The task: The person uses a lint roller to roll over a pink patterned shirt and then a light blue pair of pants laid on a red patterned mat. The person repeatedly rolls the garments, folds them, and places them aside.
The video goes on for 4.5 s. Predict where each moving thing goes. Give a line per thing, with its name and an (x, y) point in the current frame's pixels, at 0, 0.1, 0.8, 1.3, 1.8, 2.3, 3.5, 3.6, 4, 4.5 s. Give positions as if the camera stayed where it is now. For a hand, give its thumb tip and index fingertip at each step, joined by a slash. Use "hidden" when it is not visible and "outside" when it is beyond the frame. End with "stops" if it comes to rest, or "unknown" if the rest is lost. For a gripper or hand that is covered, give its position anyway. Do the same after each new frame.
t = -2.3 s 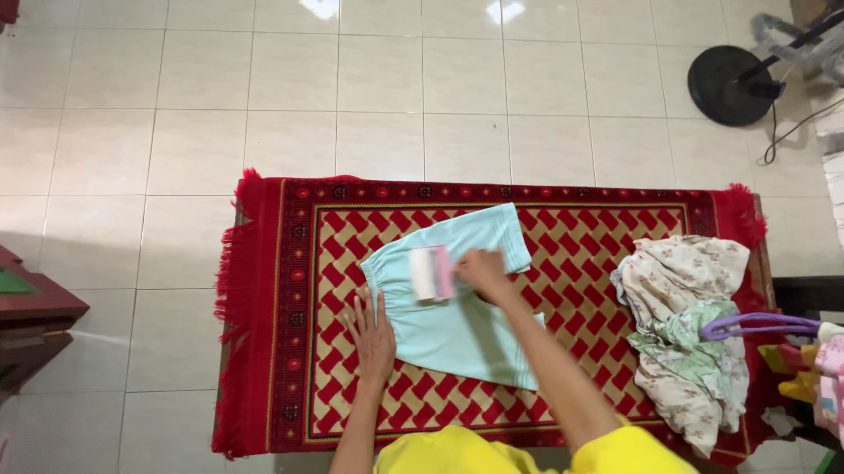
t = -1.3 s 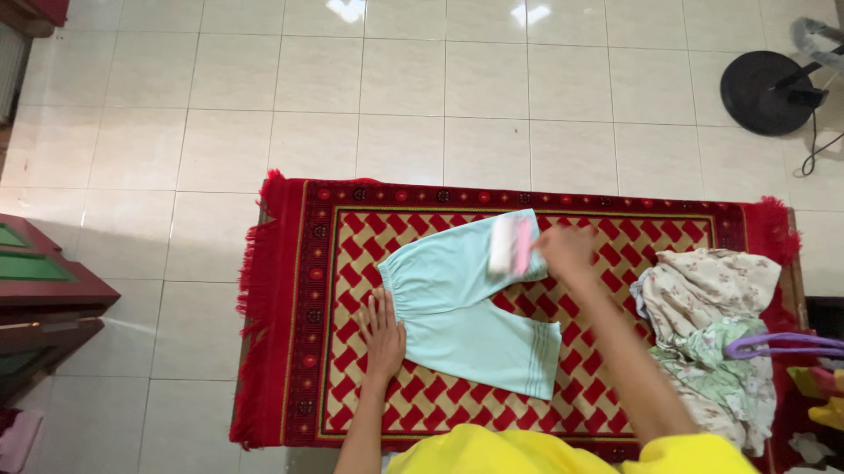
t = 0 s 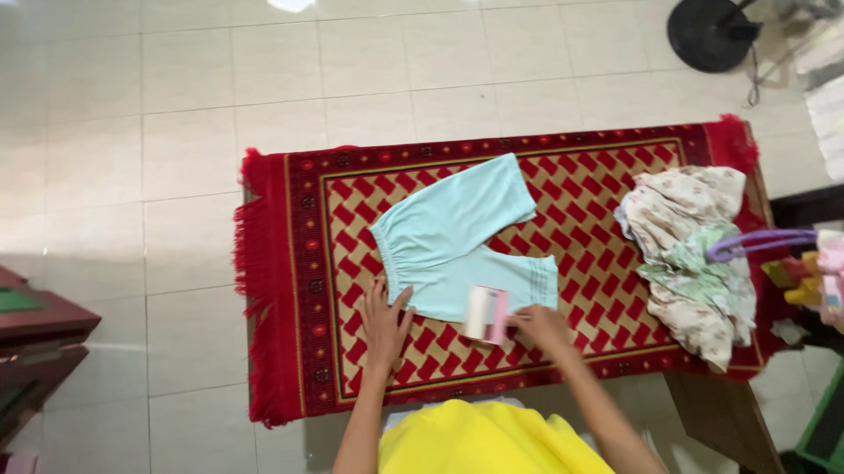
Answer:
light blue pants: (456, 250) (456, 250) (456, 250) (462, 249) (498, 268) (434, 241) (437, 259) (437, 249) stops
pink lint roller: (491, 315) (546, 324) (593, 278) (613, 248) (613, 248) (613, 248) (613, 248) (613, 248) (599, 253) (496, 301)
left hand: (408, 310)/(404, 289) (417, 309)/(411, 287) (409, 309)/(405, 292) (407, 299)/(404, 292) (434, 283)/(435, 282) (369, 242)/(344, 241) (370, 317)/(355, 308) (382, 313)/(368, 298) (511, 345)/(520, 332) (402, 291)/(390, 266)
right hand: (506, 320)/(514, 319) (559, 331)/(570, 330) (592, 278)/(601, 278) (530, 320)/(536, 297) (610, 265)/(603, 258) (536, 186)/(548, 174) (570, 288)/(589, 274) (588, 288)/(607, 272) (574, 273)/(583, 268) (487, 298)/(494, 308)

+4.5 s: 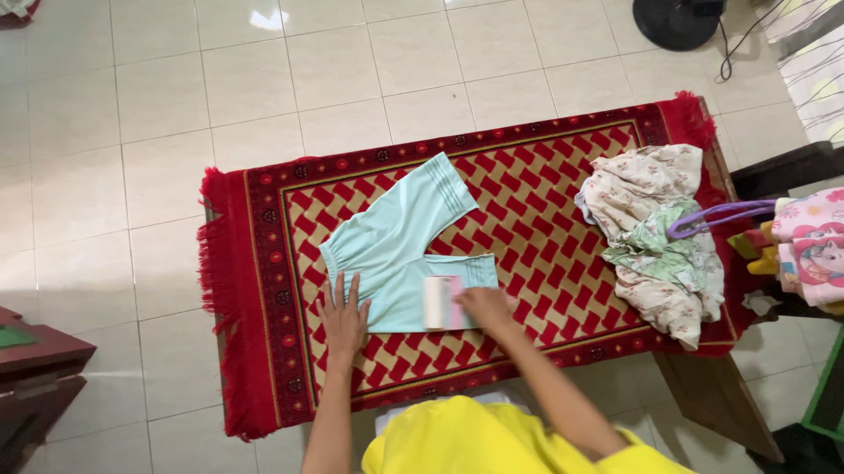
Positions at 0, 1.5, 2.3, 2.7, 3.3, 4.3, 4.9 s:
pink lint roller: (447, 303) (362, 220) (423, 180) (362, 265) (388, 303) (344, 208) (315, 229)
left hand: (366, 299)/(353, 275) (343, 268)/(325, 244) (339, 268)/(323, 243) (340, 266)/(325, 242) (354, 321)/(337, 293) (354, 322)/(312, 290) (356, 325)/(318, 292)
right hand: (454, 300)/(464, 309) (380, 223)/(398, 233) (441, 197)/(442, 197) (391, 260)/(398, 260) (407, 300)/(418, 300) (370, 229)/(374, 231) (347, 249)/(351, 252)

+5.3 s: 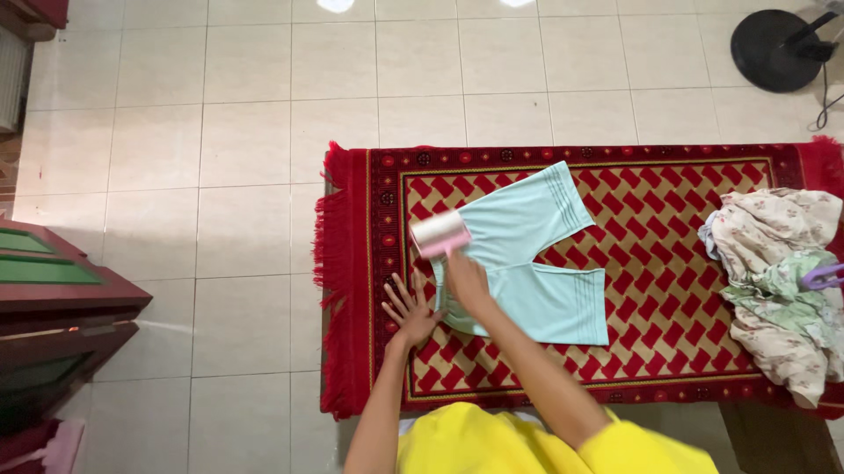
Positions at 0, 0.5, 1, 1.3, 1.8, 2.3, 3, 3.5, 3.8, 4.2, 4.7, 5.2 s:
light blue pants: (512, 265) (512, 265) (512, 265) (512, 265) (512, 265) (543, 262) (615, 276) (596, 334) (673, 355) (552, 299) (591, 276) (575, 278)
pink lint roller: (440, 236) (459, 304) (469, 322) (607, 333) (623, 307) (752, 300) stops
left hand: (448, 308)/(418, 271) (425, 275)/(432, 264) (422, 275)/(434, 264) (450, 311)/(432, 268) (441, 309)/(425, 274) (478, 303)/(473, 282) (544, 315)/(529, 287) (559, 289)/(568, 297) (682, 393)/(673, 387) (455, 247)/(458, 245) (537, 311)/(544, 316) (452, 271)/(464, 264)
right hand: (453, 265)/(453, 258) (477, 334)/(478, 310) (482, 315)/(472, 307) (601, 329)/(599, 325) (600, 303)/(616, 308) (608, 291)/(640, 272) (564, 288)/(550, 289) (587, 294)/(575, 289) (557, 273)/(538, 265) (589, 282)/(564, 278) (565, 306)/(576, 264) (709, 239)/(683, 233)

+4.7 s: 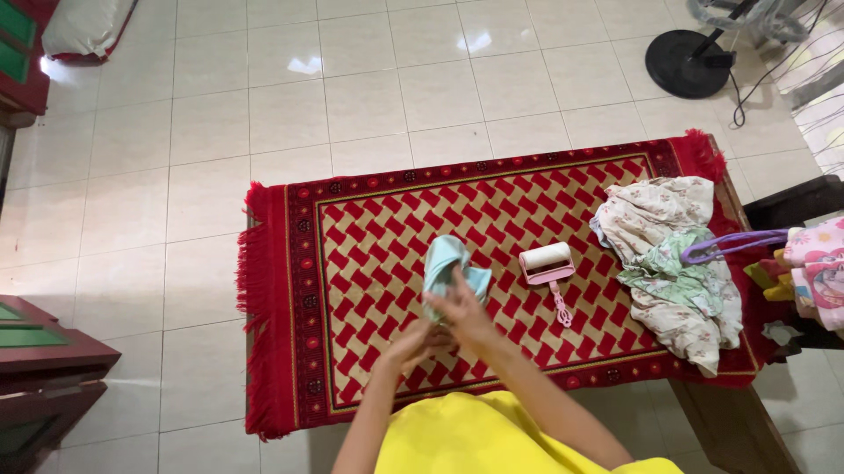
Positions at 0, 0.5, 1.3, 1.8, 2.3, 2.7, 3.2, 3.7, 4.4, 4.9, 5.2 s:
light blue pants: (448, 270) (443, 274) (461, 281) (412, 294) (439, 293) (443, 285) (442, 298) (475, 265) (424, 264) stops
left hand: (439, 314)/(450, 318) (354, 283)/(371, 277) (460, 329)/(459, 320) (331, 268)/(344, 263) (424, 290)/(425, 270) (405, 306)/(404, 292) (370, 300)/(380, 290) (436, 207)/(443, 197) (359, 306)/(348, 309) (376, 324)/(366, 320) (375, 324)/(364, 321)
right hand: (429, 299)/(453, 263) (560, 229)/(546, 227) (462, 269)/(448, 258) (495, 288)/(490, 276) (452, 285)/(446, 277) (500, 255)/(495, 255) (517, 289)/(515, 279) (548, 246)/(553, 237) (446, 322)/(448, 306) (504, 277)/(507, 275) (528, 271)/(523, 272)

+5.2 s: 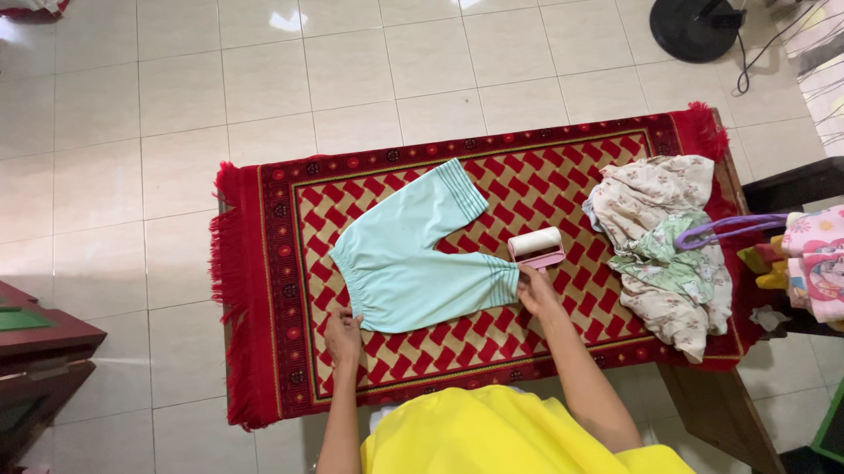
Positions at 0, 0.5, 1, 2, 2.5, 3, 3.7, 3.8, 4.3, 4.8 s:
pink lint roller: (537, 249) (537, 249) (539, 241) (429, 281) (435, 307) (499, 272) (474, 254) (394, 289) (510, 278) (537, 284)
left hand: (360, 318)/(350, 314) (359, 317)/(349, 314) (360, 316)/(346, 308) (388, 316)/(362, 286) (381, 312)/(360, 286) (357, 322)/(325, 300) (358, 321)/(330, 299) (358, 321)/(330, 299) (357, 321)/(329, 298) (353, 320)/(322, 296)
right hand: (519, 262)/(514, 263) (511, 262)/(513, 243) (547, 268)/(551, 251) (440, 281)/(450, 276) (450, 303)/(459, 300) (506, 274)/(513, 269) (478, 265)/(491, 257) (406, 282)/(410, 280) (494, 289)/(505, 291) (549, 281)/(559, 279)

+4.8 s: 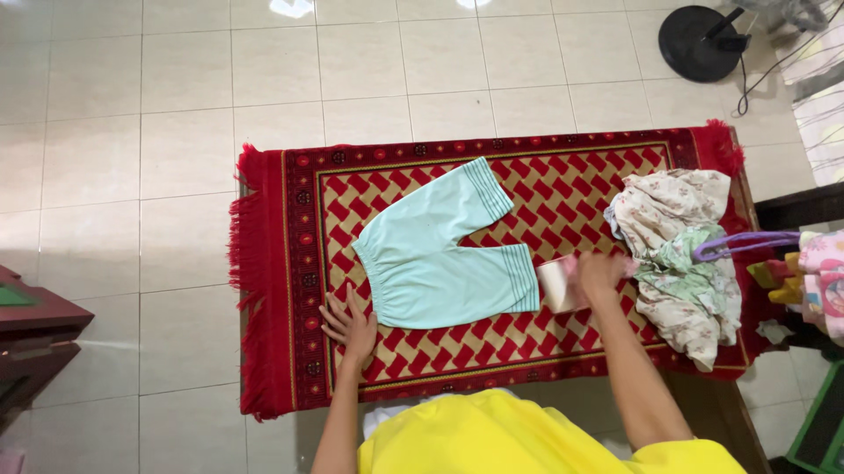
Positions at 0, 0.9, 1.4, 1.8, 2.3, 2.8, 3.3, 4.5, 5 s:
light blue pants: (435, 250) (435, 250) (435, 250) (435, 250) (435, 250) (435, 250) (435, 250) (491, 299) (411, 260)
pink lint roller: (564, 283) (380, 255) (400, 202) (511, 167) (545, 194) (530, 260) (485, 306) (599, 303) (599, 303)
left hand: (377, 312)/(346, 287) (390, 284)/(340, 266) (415, 266)/(381, 237) (430, 263)/(385, 234) (416, 262)/(387, 232) (403, 315)/(383, 288) (408, 328)/(406, 301) (394, 317)/(400, 305) (370, 282)/(334, 283)
right hand: (576, 281)/(585, 279) (396, 246)/(397, 240) (418, 198)/(422, 196) (518, 169)/(526, 170) (555, 187)/(562, 189) (533, 261)/(538, 259) (493, 305)/(500, 301) (607, 258)/(602, 253) (479, 277)/(496, 260)

